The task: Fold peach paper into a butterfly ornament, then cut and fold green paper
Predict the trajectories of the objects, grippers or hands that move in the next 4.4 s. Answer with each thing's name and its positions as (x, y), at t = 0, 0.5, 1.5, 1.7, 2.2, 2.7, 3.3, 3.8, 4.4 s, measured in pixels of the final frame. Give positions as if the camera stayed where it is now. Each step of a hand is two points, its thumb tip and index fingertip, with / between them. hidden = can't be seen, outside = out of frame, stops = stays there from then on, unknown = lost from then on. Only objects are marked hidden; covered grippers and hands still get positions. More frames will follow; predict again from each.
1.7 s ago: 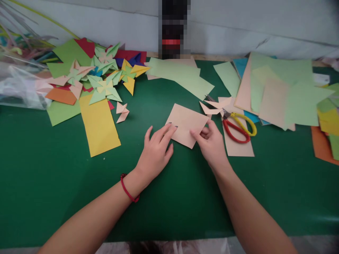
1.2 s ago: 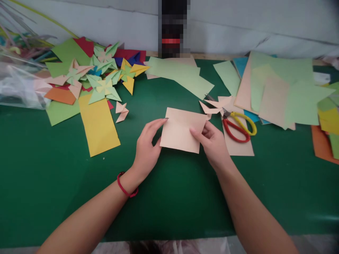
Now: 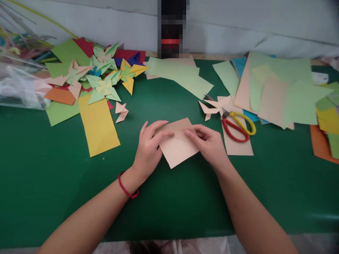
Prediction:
peach square paper: (179, 143) (176, 129) (179, 127) (179, 129) (177, 133) (177, 137) (176, 137) (177, 136) (179, 138)
left hand: (164, 138)/(173, 135) (162, 136)/(164, 135) (169, 138)/(167, 138) (173, 142)/(165, 127) (171, 138)/(167, 142) (176, 146)/(178, 146) (177, 147)/(176, 155) (175, 138)/(178, 154) (173, 136)/(173, 140)
right hand: (187, 133)/(184, 131) (197, 126)/(188, 114) (187, 140)/(182, 128) (184, 136)/(181, 131) (180, 139)/(180, 137) (179, 140)/(183, 143) (182, 134)/(182, 150) (186, 131)/(185, 142) (182, 138)/(189, 147)

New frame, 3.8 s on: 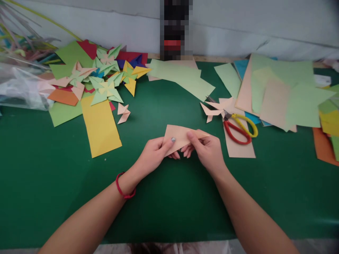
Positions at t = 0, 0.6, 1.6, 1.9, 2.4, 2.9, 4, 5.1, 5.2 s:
peach square paper: (179, 138) (181, 140) (176, 133) (180, 138) (181, 146) (181, 146) (179, 145) stops
left hand: (176, 140)/(180, 155) (175, 138)/(174, 142) (173, 137)/(173, 155) (176, 142)/(172, 159) (177, 144)/(174, 162) (178, 144)/(173, 161) (177, 143)/(175, 155) (176, 141)/(175, 141) (176, 141)/(174, 142)
right hand: (188, 133)/(186, 143) (184, 140)/(191, 149) (182, 140)/(182, 149) (192, 133)/(188, 137) (187, 137)/(187, 144) (187, 136)/(189, 145) (186, 135)/(186, 140) stops

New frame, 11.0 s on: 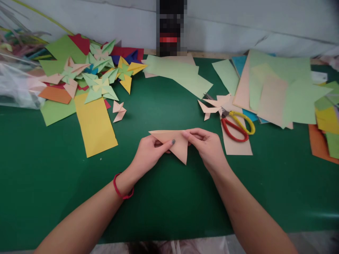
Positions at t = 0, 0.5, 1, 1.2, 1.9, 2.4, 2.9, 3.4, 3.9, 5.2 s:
left hand: (174, 141)/(173, 142) (175, 141)/(174, 142) (172, 137)/(172, 137) (165, 131)/(166, 134) (150, 126)/(154, 133) (168, 133)/(168, 138) (171, 135)/(171, 145) (167, 132)/(167, 136) (157, 127)/(158, 134) (173, 137)/(174, 142)

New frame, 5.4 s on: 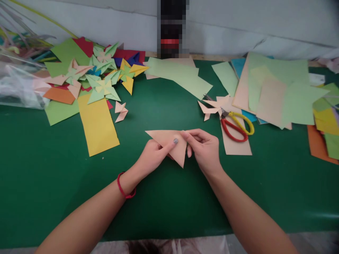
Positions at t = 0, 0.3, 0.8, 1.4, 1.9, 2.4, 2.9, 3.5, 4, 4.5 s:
peach square paper: (173, 143) (175, 143) (169, 141) (170, 140) (167, 145) (166, 145) (168, 145) (175, 137) (177, 135) (179, 131)
left hand: (177, 140)/(179, 142) (183, 151)/(182, 152) (182, 146)/(188, 153) (183, 151)/(186, 157) (177, 142)/(179, 140) (178, 143)/(178, 138) (180, 146)/(181, 138) (185, 157)/(186, 158) stops
right hand: (182, 134)/(181, 136) (185, 132)/(184, 135) (184, 133)/(182, 136) (184, 134)/(182, 136) (181, 141)/(178, 138) (181, 141)/(178, 138) (183, 140)/(180, 137) (190, 133)/(189, 132) (193, 131)/(192, 131) (196, 128)/(194, 129)

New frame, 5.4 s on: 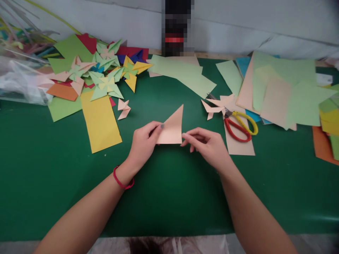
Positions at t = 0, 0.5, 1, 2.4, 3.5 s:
peach square paper: (173, 130) (177, 144) (178, 146) (182, 142) (180, 142)
left hand: (163, 126)/(166, 130) (171, 136)/(172, 142) (172, 137)/(172, 143) (174, 148)/(179, 144) (176, 148)/(174, 150)
right hand: (186, 137)/(184, 139) (190, 140)/(183, 141) (207, 126)/(189, 134) (188, 135)/(188, 138) (185, 147)/(187, 149)

